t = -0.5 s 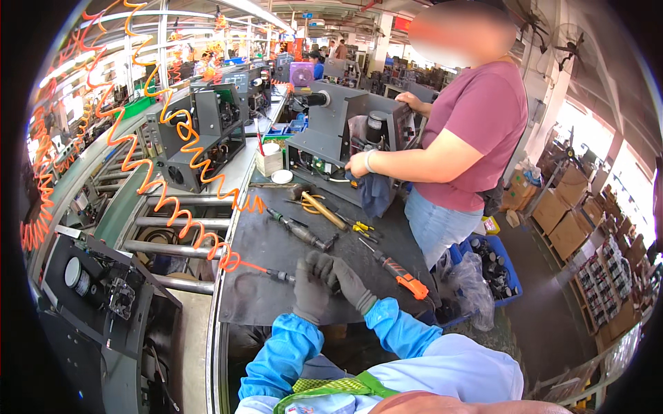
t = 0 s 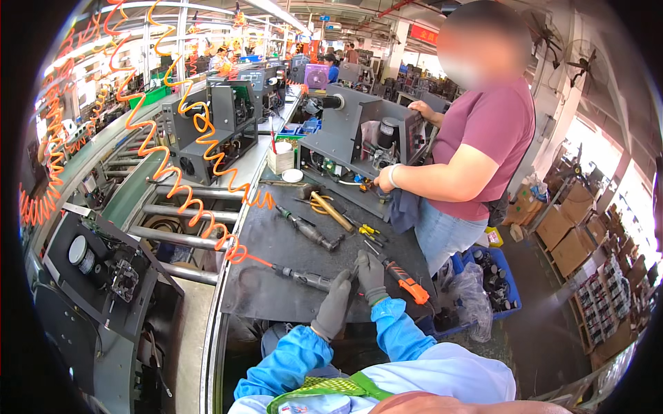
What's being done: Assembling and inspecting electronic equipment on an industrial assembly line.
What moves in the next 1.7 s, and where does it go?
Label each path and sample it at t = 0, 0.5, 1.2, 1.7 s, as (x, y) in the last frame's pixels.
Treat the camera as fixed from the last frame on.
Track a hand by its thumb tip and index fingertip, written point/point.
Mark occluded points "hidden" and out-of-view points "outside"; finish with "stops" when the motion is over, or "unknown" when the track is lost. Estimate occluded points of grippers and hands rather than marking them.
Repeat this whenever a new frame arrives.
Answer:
gray work glove: (334, 305) (326, 306) (314, 300) (367, 295)
left hand: (344, 283)/(346, 269) (323, 282)/(341, 273) (325, 274)/(337, 277) (332, 340)/(350, 294)
right hand: (359, 255)/(357, 261) (347, 261)/(346, 263) (332, 271)/(329, 270) (353, 254)/(352, 257)

